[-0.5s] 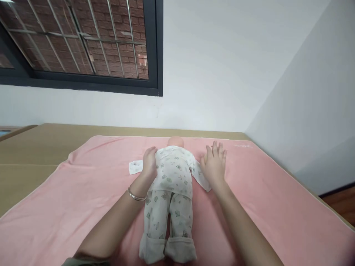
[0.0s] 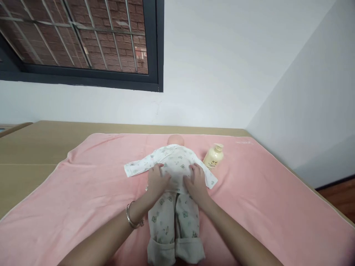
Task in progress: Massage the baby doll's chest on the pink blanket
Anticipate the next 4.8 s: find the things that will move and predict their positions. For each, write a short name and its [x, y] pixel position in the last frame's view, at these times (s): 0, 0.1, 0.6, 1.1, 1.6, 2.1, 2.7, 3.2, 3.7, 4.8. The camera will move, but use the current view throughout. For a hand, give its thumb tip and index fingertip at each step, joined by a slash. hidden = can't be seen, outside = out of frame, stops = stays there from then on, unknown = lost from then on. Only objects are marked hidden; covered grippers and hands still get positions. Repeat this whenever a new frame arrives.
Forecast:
left hand: [165, 177]/[163, 169] [166, 183]/[166, 175] [161, 198]/[165, 201] [167, 192]/[171, 198] [171, 194]/[173, 201] [171, 198]/[174, 203] [174, 162]/[175, 152] [170, 162]/[166, 153] [169, 161]/[163, 153] [211, 146]/[215, 144]
right hand: [186, 178]/[187, 169] [183, 188]/[182, 180] [188, 196]/[184, 197] [188, 195]/[181, 192] [190, 202]/[184, 204] [188, 197]/[181, 196] [174, 161]/[171, 152] [178, 160]/[179, 151] [186, 158]/[185, 149] [217, 144]/[217, 139]

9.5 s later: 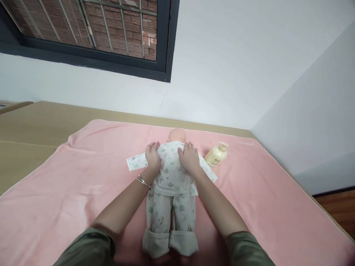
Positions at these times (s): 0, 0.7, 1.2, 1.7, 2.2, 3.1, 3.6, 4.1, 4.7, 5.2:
left hand: [157, 144]/[155, 142] [171, 146]/[169, 140] [178, 156]/[177, 147] [176, 152]/[171, 147] [175, 149]/[171, 144] [169, 143]/[168, 146] [172, 144]/[172, 147] [175, 151]/[175, 148] [172, 145]/[170, 148] [173, 147]/[170, 147]
right hand: [178, 149]/[184, 143] [171, 161]/[179, 149] [181, 148]/[185, 143] [181, 146]/[183, 147] [182, 144]/[184, 148] [172, 154]/[178, 147] [173, 161]/[175, 150] [179, 150]/[182, 147] [177, 147]/[182, 149] [177, 147]/[182, 148]

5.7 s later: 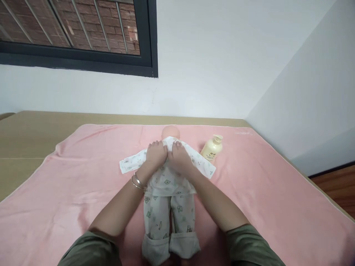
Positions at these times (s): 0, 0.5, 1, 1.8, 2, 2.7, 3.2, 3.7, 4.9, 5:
left hand: [165, 146]/[165, 147] [166, 145]/[166, 146] [165, 143]/[165, 146] [171, 151]/[171, 144] [169, 147]/[168, 144] [168, 143]/[166, 146] [167, 144]/[164, 145] [168, 147]/[167, 143] [165, 147]/[167, 143] [163, 144]/[165, 143]
right hand: [170, 150]/[174, 143] [171, 157]/[171, 147] [171, 155]/[171, 145] [175, 143]/[179, 139] [173, 149]/[175, 142] [173, 144]/[176, 141] [172, 146]/[176, 144] [172, 145]/[176, 143] [170, 154]/[174, 144] [167, 158]/[170, 147]

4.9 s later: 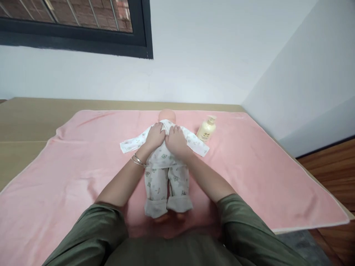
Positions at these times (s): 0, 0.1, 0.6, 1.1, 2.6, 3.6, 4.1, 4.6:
left hand: [163, 129]/[165, 126] [161, 126]/[162, 126] [160, 126]/[162, 128] [164, 128]/[165, 128] [148, 115]/[147, 111] [145, 113]/[143, 106] [157, 110]/[163, 118] [192, 90]/[203, 100]
right hand: [167, 135]/[171, 127] [165, 138]/[167, 129] [163, 136]/[167, 126] [168, 132]/[171, 125] [161, 131]/[164, 121] [160, 137]/[160, 127] [176, 126]/[173, 114] [209, 107]/[208, 106]

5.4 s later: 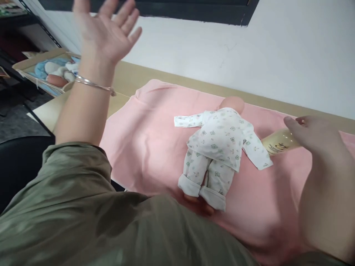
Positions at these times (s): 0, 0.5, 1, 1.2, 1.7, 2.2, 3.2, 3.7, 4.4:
left hand: outside [147, 65]/[163, 81] [181, 86]/[189, 105] [185, 80]/[194, 102] [188, 78]/[199, 102] [187, 80]/[198, 103] [180, 80]/[194, 102] [175, 82]/[189, 103] [169, 84]/[182, 103]

